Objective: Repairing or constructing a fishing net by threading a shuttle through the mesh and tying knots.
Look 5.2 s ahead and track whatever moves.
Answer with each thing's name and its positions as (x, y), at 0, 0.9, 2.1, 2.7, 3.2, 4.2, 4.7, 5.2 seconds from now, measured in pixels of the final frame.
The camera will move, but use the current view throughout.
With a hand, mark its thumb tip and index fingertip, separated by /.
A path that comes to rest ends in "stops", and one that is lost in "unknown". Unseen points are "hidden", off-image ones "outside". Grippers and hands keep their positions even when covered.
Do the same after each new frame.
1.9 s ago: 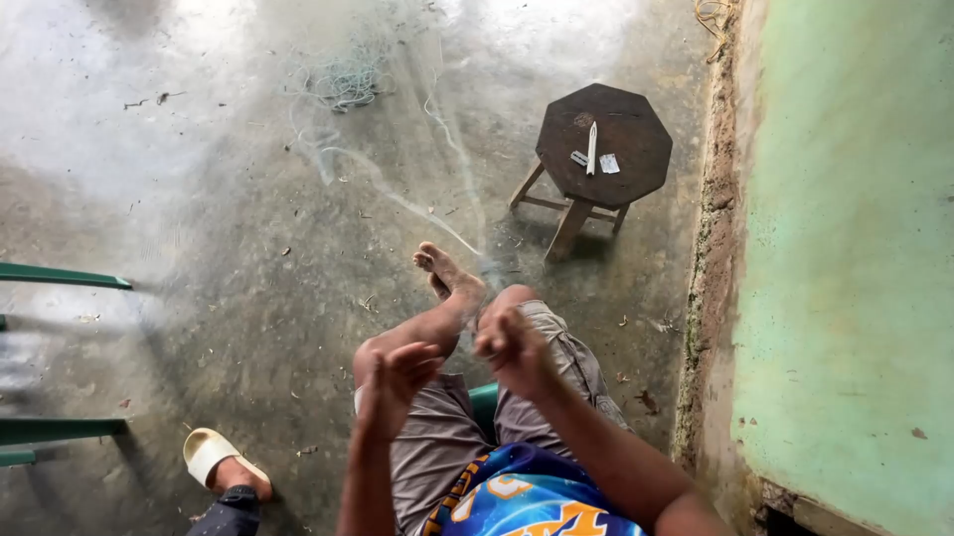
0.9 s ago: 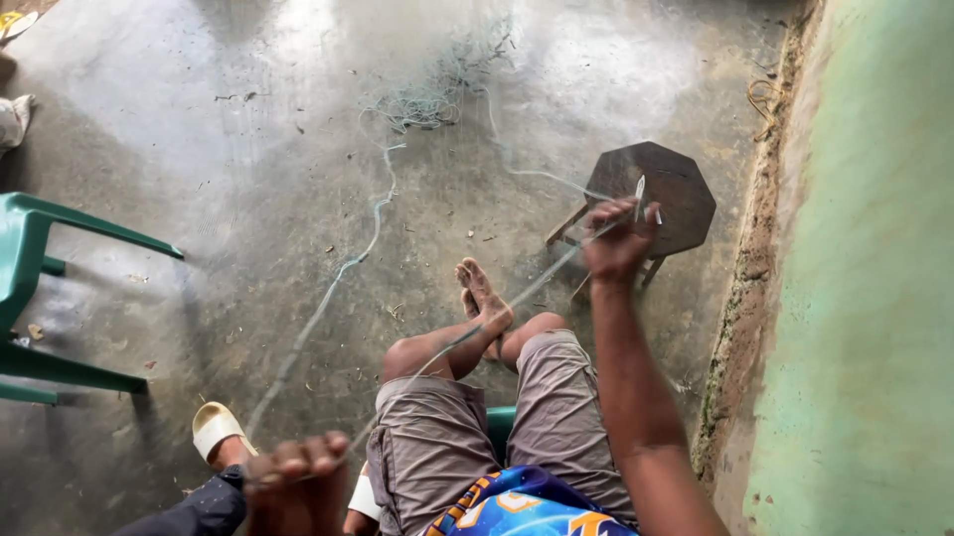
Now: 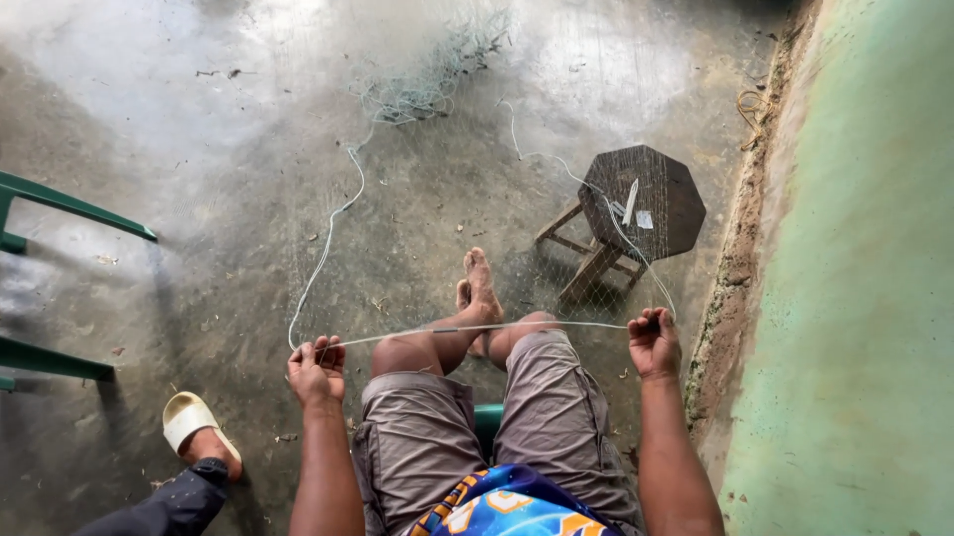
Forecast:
fishing net with pale blue rope: (455, 223) (467, 228) (473, 261) (471, 247) (494, 258) (491, 266) (458, 265) (454, 277)
left hand: (303, 343)/(302, 344) (283, 350)/(287, 351) (364, 361)/(346, 339) (326, 339)/(336, 339) (402, 359)/(396, 353) (415, 349)/(414, 354) (416, 344)/(411, 340) (436, 367)/(429, 356)
right hand: (667, 309)/(660, 308) (660, 305)/(652, 303) (649, 298)/(643, 295) (654, 304)/(649, 304) (601, 330)/(593, 315) (604, 318)/(597, 327) (582, 337)/(573, 333) (549, 354)/(542, 355)

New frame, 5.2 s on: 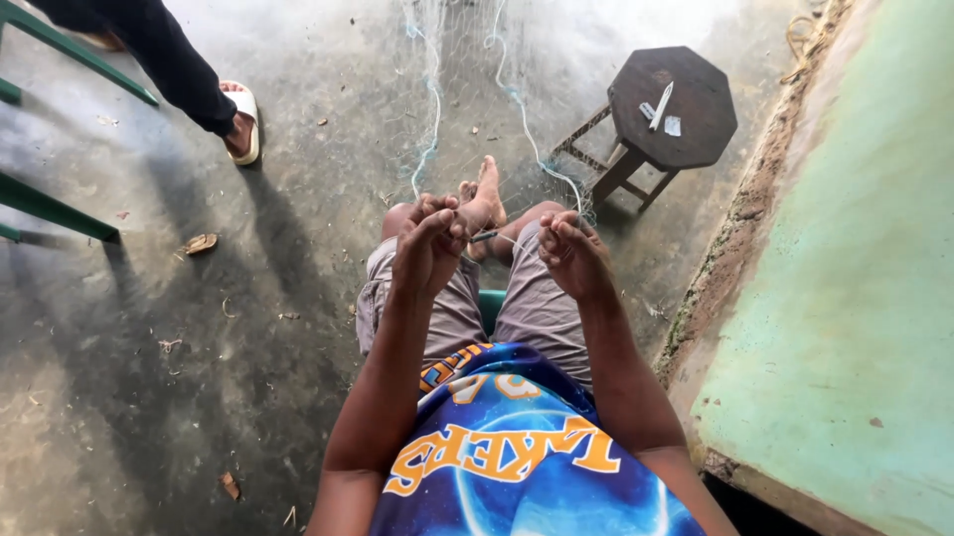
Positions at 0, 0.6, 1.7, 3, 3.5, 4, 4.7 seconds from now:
fishing net with pale blue rope: (477, 127) (498, 121) (477, 131) (508, 128) (498, 126) (491, 103) (469, 98)
left hand: (450, 214)/(444, 205) (462, 198)/(461, 195) (498, 193)/(485, 180) (499, 179)/(497, 178) (482, 182)/(480, 181) (458, 175)/(449, 175) (448, 179)/(446, 177)
right hand: (562, 225)/(554, 225) (561, 238)/(555, 238) (523, 204)/(513, 200) (531, 193)/(521, 187) (519, 191)/(512, 186) (557, 183)/(555, 177) (617, 132)/(641, 121)

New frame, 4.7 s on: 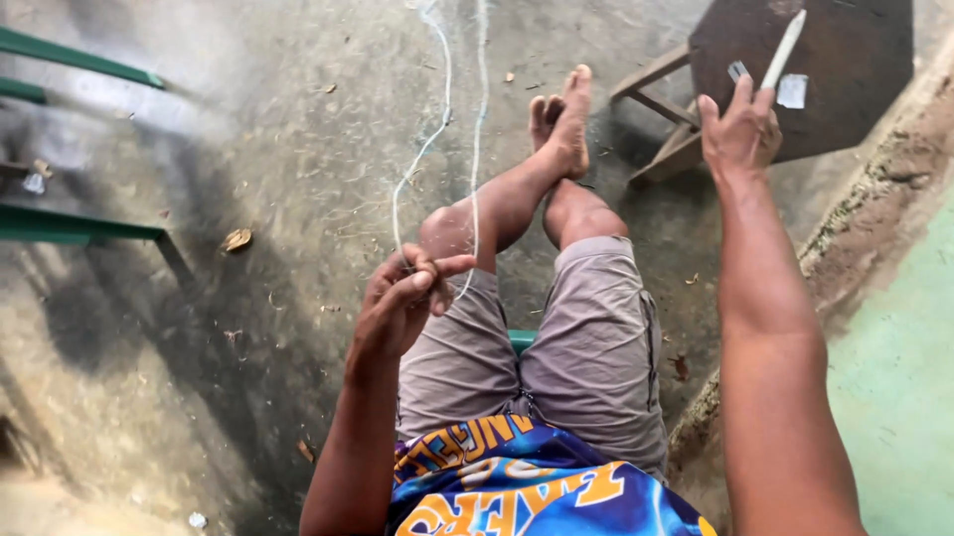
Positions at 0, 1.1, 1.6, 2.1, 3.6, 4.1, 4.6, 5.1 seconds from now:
fishing net with pale blue rope: (452, 149) (441, 171) (416, 193) (424, 180) (398, 213) (401, 216) (381, 228) (405, 185)
small razor blade: (738, 71) (591, 184) (483, 319) (443, 321) (425, 325) (425, 321) (456, 306) (560, 272)
left hand: (429, 277)/(426, 274) (428, 303)/(427, 296) (450, 301)/(448, 291) (437, 286)/(443, 281) (432, 294)/(437, 285) (434, 293)/(437, 282) (423, 300)/(426, 292) (436, 257)/(438, 249)
right hand: (704, 97)/(745, 75) (595, 197)/(610, 172) (492, 320)/(493, 312) (454, 317)/(454, 311) (440, 321)/(439, 316) (442, 314)/(439, 312) (469, 311)/(462, 297) (565, 257)/(554, 255)

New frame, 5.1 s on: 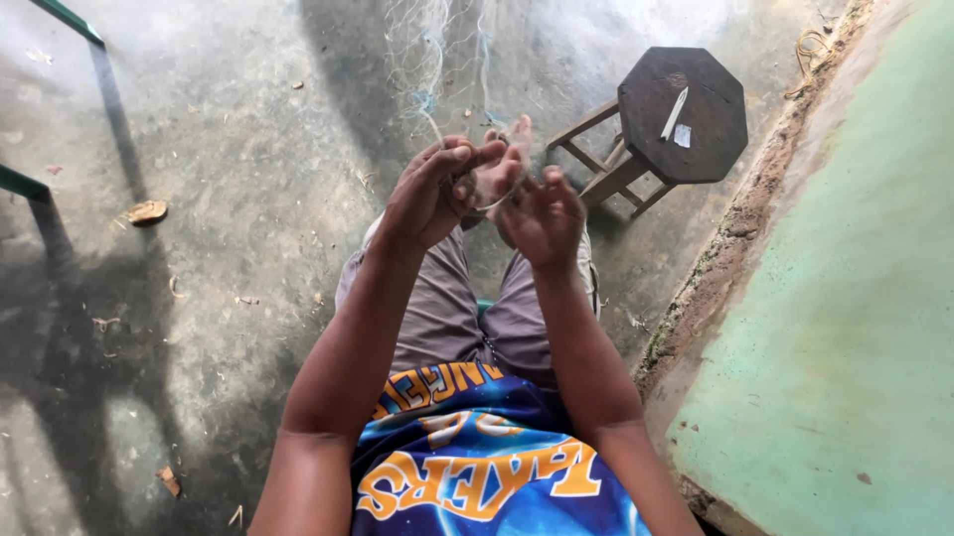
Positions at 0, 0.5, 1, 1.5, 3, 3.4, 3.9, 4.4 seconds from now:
fishing net with pale blue rope: (455, 82) (505, 65) (495, 47) (467, 65) (440, 69) (441, 60) (431, 55) (431, 57)
small razor blade: (561, 180) (611, 188) (592, 181) (579, 178) (538, 176) (524, 163) (455, 121) (454, 119)
left hand: (463, 154)/(464, 149) (462, 122)/(468, 119) (448, 102)/(457, 104) (456, 144)/(439, 138) (470, 137)/(439, 131) (469, 156)/(442, 145) (463, 149)/(435, 145) (462, 149)/(435, 143)
right hand: (560, 179)/(552, 175) (604, 199)/(600, 197) (587, 195)/(582, 191) (575, 191)/(570, 188) (537, 188)/(532, 184) (524, 172)/(525, 165) (466, 124)/(461, 121) (460, 122)/(460, 125)

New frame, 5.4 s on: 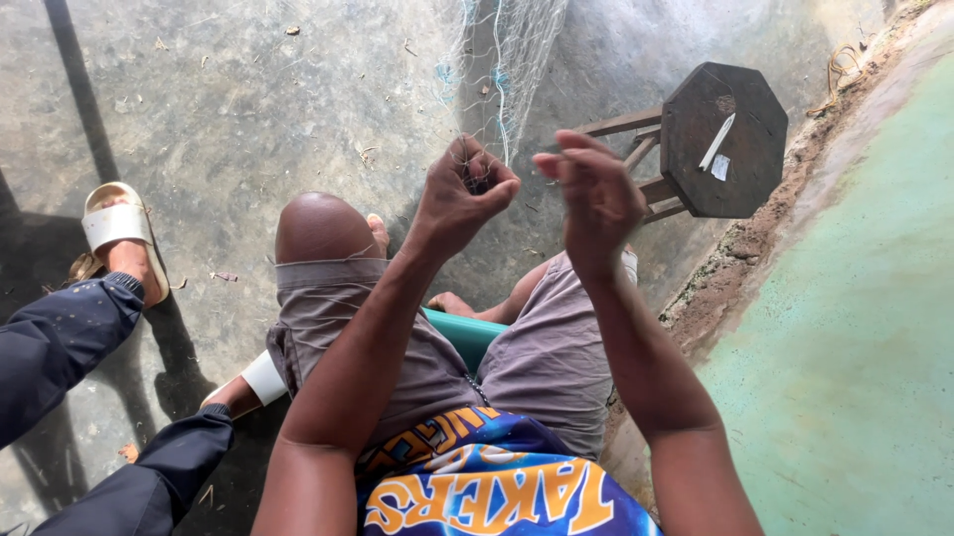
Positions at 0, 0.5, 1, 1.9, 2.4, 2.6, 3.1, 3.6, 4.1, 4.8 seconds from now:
fishing net with pale blue rope: (492, 77) (513, 87) (543, 90) (564, 102) (541, 107) (546, 95) (524, 79) (519, 75) (517, 81) (505, 87)
small razor blade: hidden hidden (654, 221) (635, 243) (594, 237) (593, 215) (552, 163) (549, 160) (549, 169) (547, 168)
left hand: (516, 187)/(487, 173) (500, 174)/(476, 174) (500, 145)/(482, 152) (540, 158)/(522, 131) (540, 167)/(513, 153) (540, 171)/(511, 159) (530, 171)/(498, 165) (534, 173)/(503, 169) (541, 179)/(514, 173) (537, 179)/(511, 173)
right hand: (567, 165)/(563, 159) (556, 185)/(550, 180) (641, 226)/(641, 225) (627, 254)/(623, 250) (612, 244)/(609, 239) (587, 216)/(589, 215) (553, 169)/(558, 163) (551, 163)/(550, 159) (553, 170)/(555, 171) (549, 169)/(551, 171)

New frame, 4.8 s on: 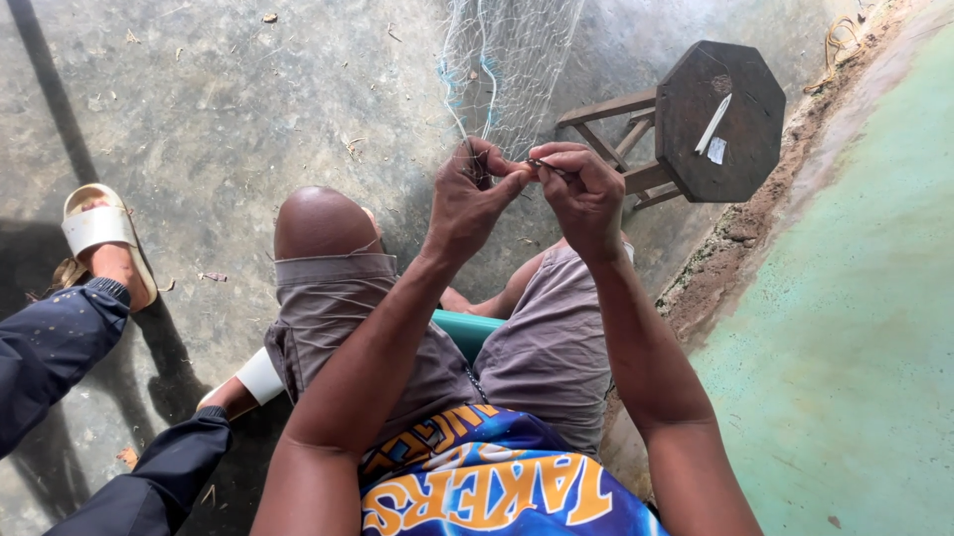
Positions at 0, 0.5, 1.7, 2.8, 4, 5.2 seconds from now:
fishing net with pale blue rope: (492, 77) (491, 81) (553, 116) (531, 102) (525, 82) (526, 94)
small razor blade: (540, 162) hidden (669, 215) (594, 184) (579, 177) (567, 176)
left hand: (529, 174)/(502, 169) (532, 172)/(504, 164) (547, 189)/(533, 165) (532, 163)/(523, 150) (547, 177)/(533, 147) (556, 192)/(543, 165)
right hand: (541, 163)/(544, 165) (540, 157)/(541, 160) (656, 224)/(656, 219) (610, 185)/(608, 176) (589, 185)/(582, 173) (564, 178)/(559, 180)

